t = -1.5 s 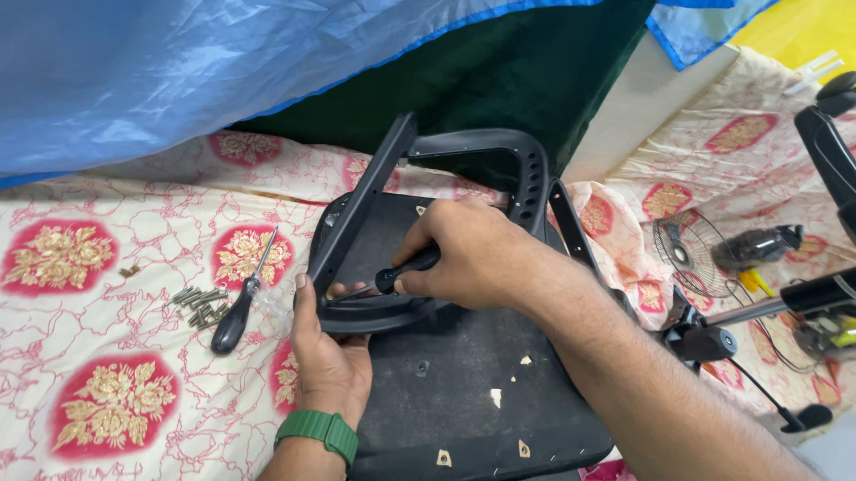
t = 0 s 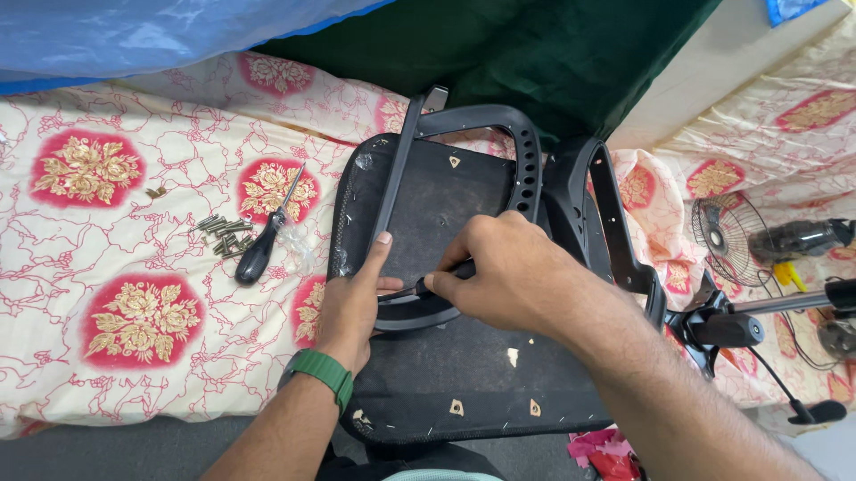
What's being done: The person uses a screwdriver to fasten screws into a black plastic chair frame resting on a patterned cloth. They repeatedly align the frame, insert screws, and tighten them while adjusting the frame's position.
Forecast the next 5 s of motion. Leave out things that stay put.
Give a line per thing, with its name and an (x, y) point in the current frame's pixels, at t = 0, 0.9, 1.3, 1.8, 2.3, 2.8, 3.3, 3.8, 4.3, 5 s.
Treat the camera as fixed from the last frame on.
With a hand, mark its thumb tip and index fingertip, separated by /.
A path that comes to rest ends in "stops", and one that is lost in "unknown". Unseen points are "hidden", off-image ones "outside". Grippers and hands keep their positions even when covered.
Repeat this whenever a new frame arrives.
black plastic armrest frame with round holes: (516, 211) (507, 206) (501, 219) (507, 209) (501, 220) (504, 212) (507, 190) (493, 236) (510, 211) (508, 206)
black-handled screwdriver: (428, 285) (415, 283) (407, 292) (419, 270) (406, 270) (424, 268) (429, 266) (435, 261) (427, 270) (423, 267)
right hand: (434, 283)/(451, 277) (435, 285)/(428, 277) (410, 275)/(428, 277) (411, 263)/(429, 225) (415, 280)/(392, 194) (420, 278)/(435, 194) (428, 252)/(449, 197) (416, 280)/(427, 223) (406, 293)/(413, 239) (428, 259)/(420, 210)

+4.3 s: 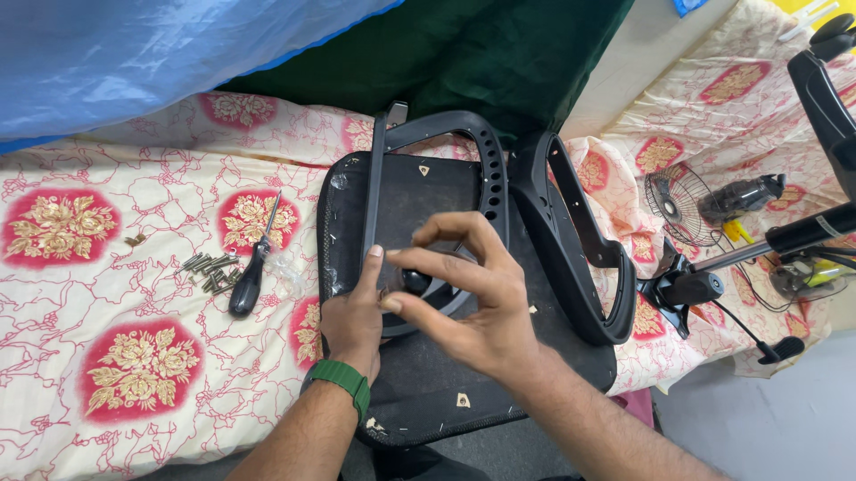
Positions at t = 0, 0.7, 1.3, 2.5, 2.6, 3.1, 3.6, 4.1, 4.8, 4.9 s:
black plastic armrest frame with round holes: (494, 216) (491, 212) (485, 226) (484, 226) (488, 218) (478, 239) (482, 229) (482, 220) (478, 235) (478, 236)
black-handled screwdriver: (412, 282) (409, 279) (405, 283) (404, 289) (402, 296) (407, 297) (404, 294) (412, 294) (439, 289) (448, 285)
left hand: (377, 252)/(382, 300) (376, 250)/(385, 301) (374, 250)/(386, 300) (366, 296)/(379, 274) (366, 309)/(382, 278) (388, 311)/(391, 297) (390, 312)/(386, 299) (396, 310)/(394, 299) (376, 315)/(384, 291) (377, 313)/(377, 308)
right hand: (394, 305)/(396, 254) (414, 271)/(402, 225) (435, 279)/(422, 234) (427, 283)/(419, 251) (430, 300)/(422, 270) (433, 297)/(422, 276) (434, 284)/(429, 235) (421, 279)/(432, 239) (471, 279)/(487, 231) (481, 273)/(496, 230)

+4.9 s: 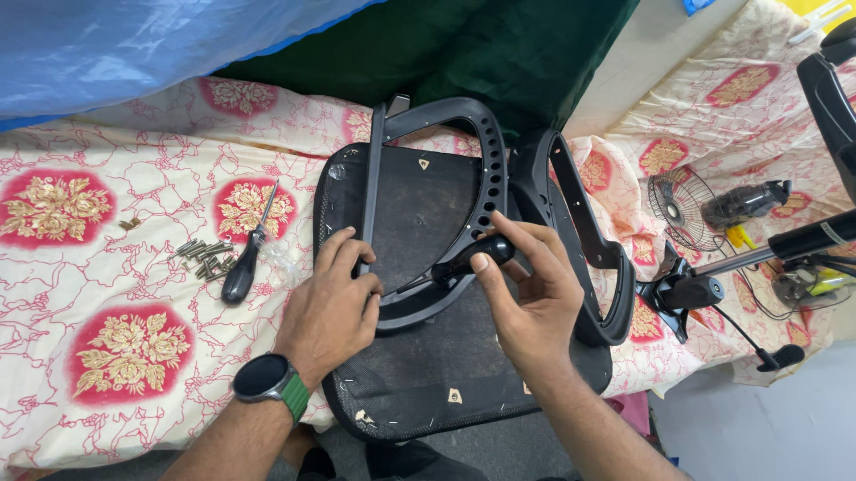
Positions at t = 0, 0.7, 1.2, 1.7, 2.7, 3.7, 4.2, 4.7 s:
black plastic armrest frame with round holes: (476, 227) (481, 222) (486, 227) (486, 222) (498, 197) (480, 238) stops
black-handled screwdriver: (443, 271) (433, 280) (421, 285) (417, 284) (431, 276) (420, 307) (417, 332) (416, 312)
left hand: (374, 301)/(374, 296) (382, 284)/(381, 286) (378, 308)/(383, 304) (380, 304)/(381, 303) (374, 314)/(381, 277) (379, 313)/(383, 288) (373, 311)/(380, 287) (374, 307)/(376, 285)
right hand: (477, 260)/(493, 218) (461, 271)/(475, 229) (439, 280)/(446, 239) (431, 279)/(438, 238) (460, 263)/(460, 225) (446, 329)/(434, 298) (419, 381)/(425, 355) (421, 344)/(428, 316)

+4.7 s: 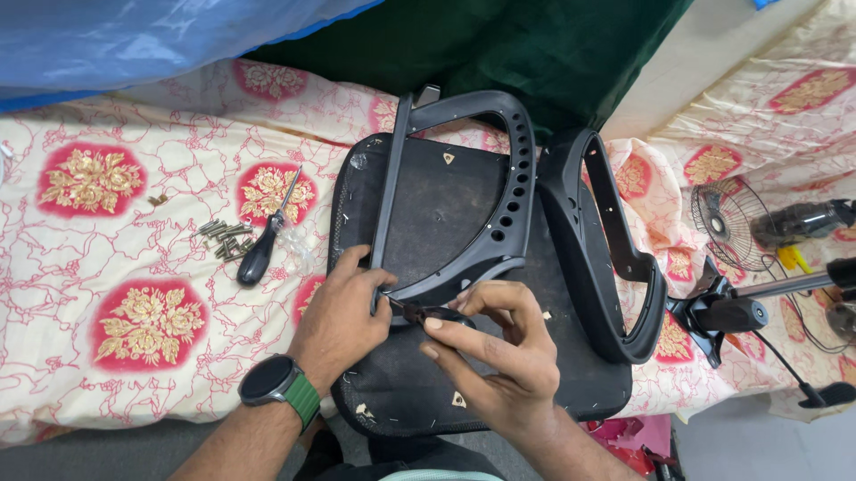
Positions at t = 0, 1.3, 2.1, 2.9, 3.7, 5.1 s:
black-handled screwdriver: (419, 314) (440, 291) (460, 275) (452, 244) (442, 245) (440, 241)
left hand: (385, 302)/(389, 279) (370, 299)/(379, 289) (396, 285)/(387, 275) (347, 265)/(332, 262) (324, 268)/(308, 285) (220, 224)/(222, 221)
right hand: (422, 347)/(430, 320) (494, 309)/(502, 266) (522, 288)/(536, 252) (507, 257)/(514, 250) (493, 258)/(497, 255) (490, 253)/(485, 246)

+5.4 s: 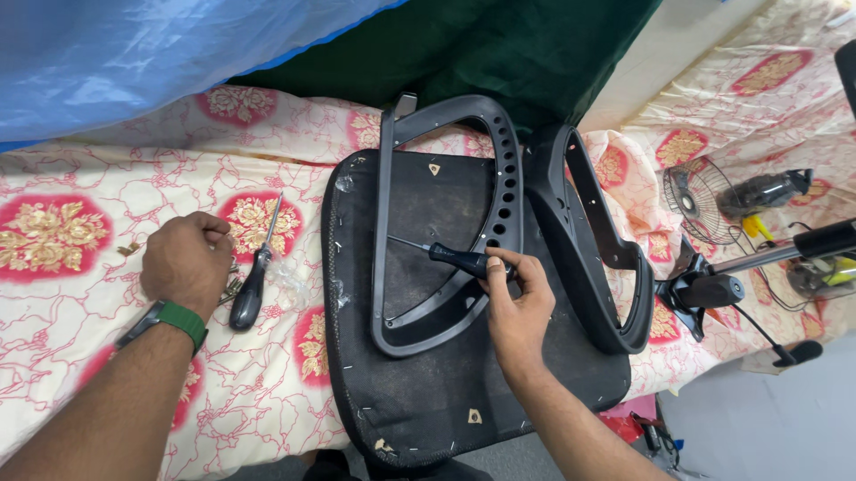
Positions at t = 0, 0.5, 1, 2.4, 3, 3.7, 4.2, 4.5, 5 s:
black plastic armrest frame with round holes: (494, 240) (494, 240) (494, 239) (573, 266) (588, 284) (539, 320) (530, 318) (545, 325) (529, 319)
black-handled screwdriver: (441, 253) (439, 254) (443, 250) (590, 278) (587, 304) (574, 304) (569, 299) (562, 292) (530, 294)
left hand: (223, 240)/(222, 232) (222, 240)/(222, 230) (387, 244)/(356, 227) (425, 291)/(396, 273) (437, 266)/(426, 245) (453, 232)/(444, 209) (460, 305)/(426, 272) (436, 304)/(353, 327) (394, 298)/(421, 302)
right hand: (492, 259)/(486, 253) (492, 258)/(486, 254) (500, 254)/(487, 250) (683, 252)/(638, 256) (672, 250)/(628, 265) (659, 263)/(623, 278) (651, 250)/(619, 268) (637, 238)/(605, 260) (592, 234)/(579, 269)

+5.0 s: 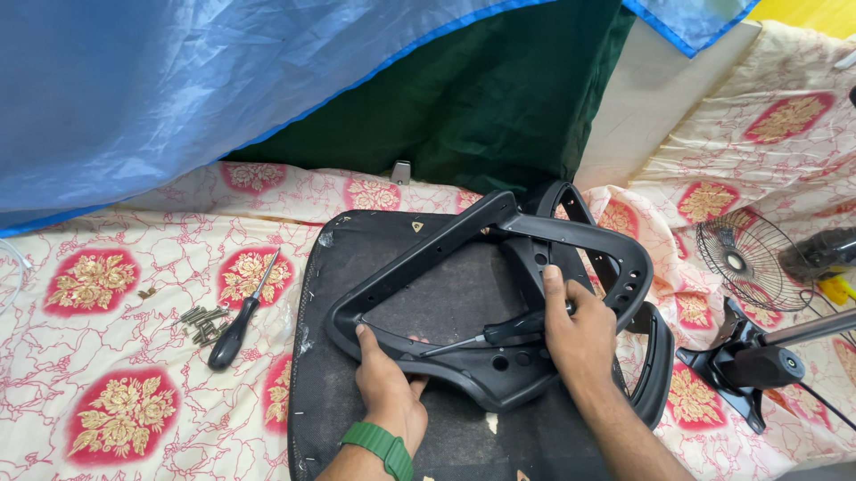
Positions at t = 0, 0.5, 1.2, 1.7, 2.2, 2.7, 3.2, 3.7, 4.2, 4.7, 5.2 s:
black plastic armrest frame with round holes: (498, 362) (472, 384) (464, 414) (464, 412) (463, 409) (462, 409) (438, 379) (413, 363) (377, 364) (378, 349) (370, 337)
black-handled screwdriver: (496, 334) (483, 338) (470, 326) (474, 314) (485, 317) (524, 313) (626, 347) (657, 369) (623, 385) (606, 374) (536, 349)
left hand: (356, 329)/(394, 340) (346, 303)/(378, 326) (372, 305)/(392, 336) (378, 300)/(398, 324) (380, 303)/(395, 327) (369, 295)/(391, 319) (381, 245)/(392, 268) (369, 224)/(379, 244) (360, 228)/(370, 253) (367, 206)/(349, 236) (352, 299)/(326, 299)
right hand: (551, 271)/(552, 311) (530, 290)/(533, 333) (512, 290)/(507, 310) (514, 303)/(509, 301) (518, 303)/(532, 274) (558, 282)/(578, 249) (666, 295)/(650, 296) (606, 318)/(615, 314) (570, 350)/(569, 337) (550, 355)/(558, 354) (499, 309)/(500, 305)

